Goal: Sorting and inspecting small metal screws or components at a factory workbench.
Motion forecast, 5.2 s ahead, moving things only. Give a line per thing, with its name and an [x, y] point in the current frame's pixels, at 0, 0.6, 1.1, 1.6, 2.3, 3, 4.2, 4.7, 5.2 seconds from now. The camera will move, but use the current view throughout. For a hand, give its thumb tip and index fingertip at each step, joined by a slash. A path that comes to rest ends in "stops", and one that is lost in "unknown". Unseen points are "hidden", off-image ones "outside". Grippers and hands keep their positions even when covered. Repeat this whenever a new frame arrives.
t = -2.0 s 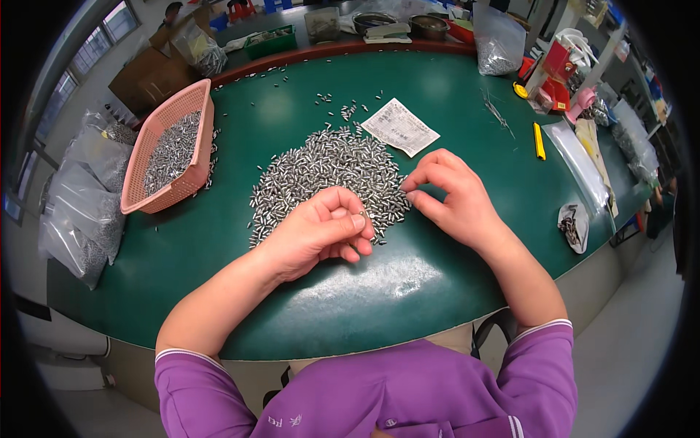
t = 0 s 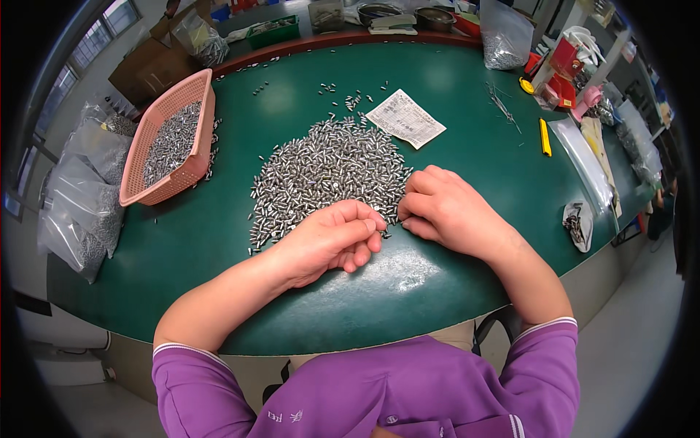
left hand: [374, 223]/[383, 227] [376, 224]/[379, 228] [361, 206]/[377, 220] [377, 225]/[379, 228] [378, 228]/[379, 233] [379, 228]/[383, 223] [379, 226]/[381, 224] [364, 207]/[377, 215] [376, 223]/[378, 225]
right hand: [414, 222]/[411, 215] [405, 213]/[402, 203] [411, 223]/[409, 213] [411, 220]/[410, 212] [402, 219]/[399, 206] [394, 224]/[394, 215] [393, 227]/[393, 215] [406, 209]/[403, 199] [394, 218]/[395, 210]

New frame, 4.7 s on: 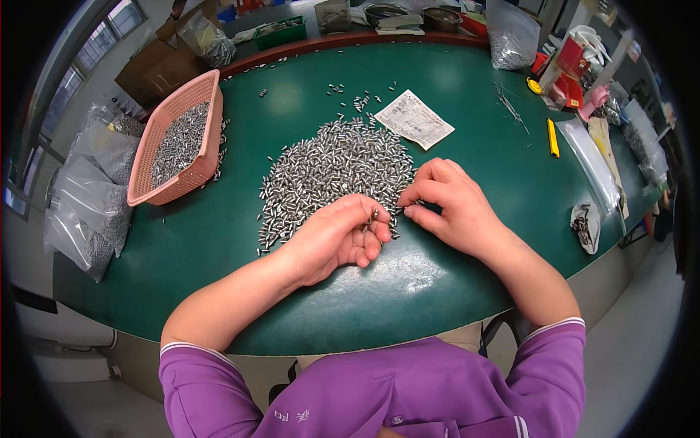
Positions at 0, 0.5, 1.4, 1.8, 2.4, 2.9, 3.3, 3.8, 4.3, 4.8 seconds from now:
left hand: [373, 208]/[386, 216] [385, 224]/[387, 226] [380, 217]/[385, 220] [382, 217]/[384, 224] [372, 210]/[383, 216] [383, 222]/[385, 221] [372, 206]/[388, 216] [387, 227]/[389, 225] [372, 207]/[386, 221] [386, 226]/[388, 222]
right hand: [414, 210]/[412, 200] [403, 219]/[403, 211] [404, 215]/[404, 206] [405, 214]/[400, 201] [404, 210]/[401, 202] [405, 210]/[402, 200] [422, 216]/[419, 209] [398, 228]/[391, 220] [408, 219]/[405, 208] [396, 227]/[395, 218]

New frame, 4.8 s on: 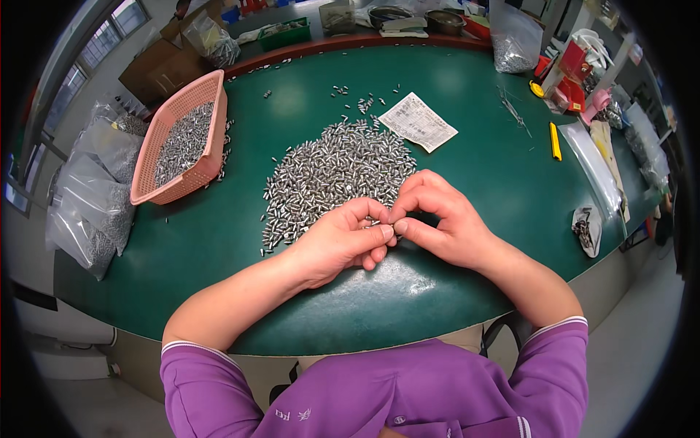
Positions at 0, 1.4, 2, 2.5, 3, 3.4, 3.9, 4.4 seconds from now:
handful of small metal parts: [370, 223] [369, 220] [375, 227] [365, 226] [370, 223] [372, 226] [366, 223] [350, 231]
left hand: [390, 227]/[391, 224] [389, 225]/[390, 221] [378, 209]/[388, 219] [371, 202]/[382, 214] [388, 224]/[388, 226] [391, 227]/[393, 232] [366, 199]/[386, 216] [358, 206]/[370, 212]
right hand: [400, 229]/[399, 220] [405, 223]/[406, 214] [413, 211]/[409, 202] [411, 224]/[408, 217] [405, 225]/[408, 213] [406, 225]/[403, 213] [424, 220]/[418, 199] [421, 207]/[413, 195]

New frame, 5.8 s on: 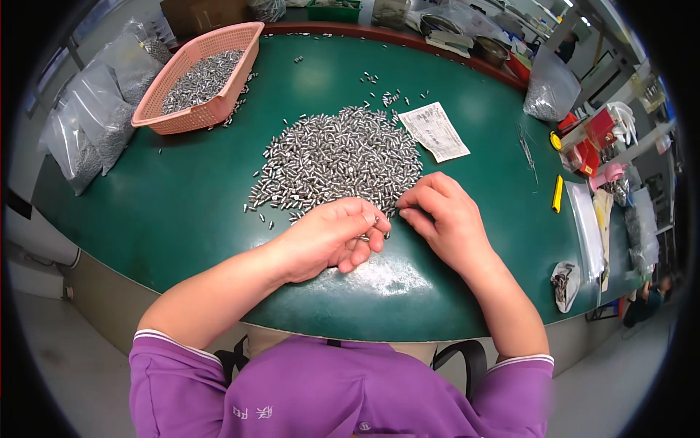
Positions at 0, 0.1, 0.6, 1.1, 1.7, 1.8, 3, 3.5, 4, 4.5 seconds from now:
handful of small metal parts: [363, 235] [361, 233] [358, 225] [359, 238] [358, 223] [357, 222] [359, 222] [360, 231] [363, 233] [362, 237]
left hand: [372, 215]/[383, 228] [370, 209]/[382, 225] [384, 228]/[381, 230] [371, 212]/[380, 229] [380, 223]/[383, 231] [378, 221]/[382, 229] [384, 228]/[384, 228] [368, 211]/[380, 225] [379, 221]/[382, 229] [373, 218]/[383, 230]
right hand: [408, 214]/[409, 205] [408, 219]/[407, 210] [391, 231]/[392, 219] [402, 217]/[401, 207] [388, 230]/[387, 222] [395, 222]/[393, 213] [390, 224]/[389, 216] [403, 216]/[400, 205] [394, 223]/[400, 213] [416, 205]/[422, 199]

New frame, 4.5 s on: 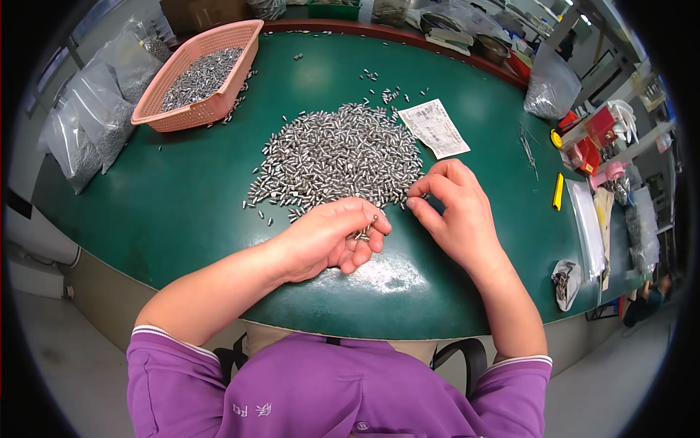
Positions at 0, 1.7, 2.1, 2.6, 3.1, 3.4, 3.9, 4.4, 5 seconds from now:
handful of small metal parts: [362, 233] [358, 226] [357, 228] [357, 219] [357, 227] [358, 233] [360, 223] [359, 226] [361, 233]
left hand: [373, 214]/[383, 227] [365, 207]/[381, 222] [368, 206]/[378, 218] [383, 226]/[379, 224] [369, 206]/[379, 220] [374, 210]/[376, 222] [379, 220]/[382, 229] [367, 204]/[381, 216] [373, 213]/[377, 222]
right hand: [416, 202]/[422, 196] [399, 221]/[394, 210] [397, 215]/[397, 205] [394, 219]/[394, 212] [399, 229]/[397, 220] [397, 229]/[398, 220] [397, 222]/[398, 211] stops

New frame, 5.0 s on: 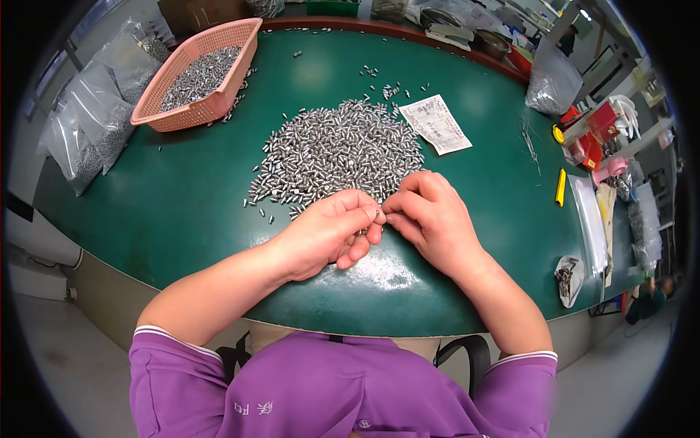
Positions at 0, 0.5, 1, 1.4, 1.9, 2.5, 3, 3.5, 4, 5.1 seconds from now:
handful of small metal parts: [362, 230] [356, 211] [364, 227] [353, 218] [349, 217] [358, 220] [357, 231] [357, 227] [352, 211] [355, 209]
left hand: [375, 210]/[379, 219] [376, 210]/[381, 211] [374, 205]/[382, 215] [363, 193]/[373, 205] [358, 192]/[368, 200] [381, 220]/[381, 221] [370, 209]/[379, 220] [368, 206]/[379, 213] [374, 210]/[377, 210] [373, 209]/[375, 211]
right hand: [394, 218]/[394, 208] [394, 215]/[394, 205] [394, 216]/[390, 203] [389, 218]/[389, 206] [396, 218]/[396, 209] [390, 222]/[385, 210] [386, 233]/[393, 218] [388, 212]/[391, 207] [389, 220]/[393, 213] [379, 222]/[377, 196]

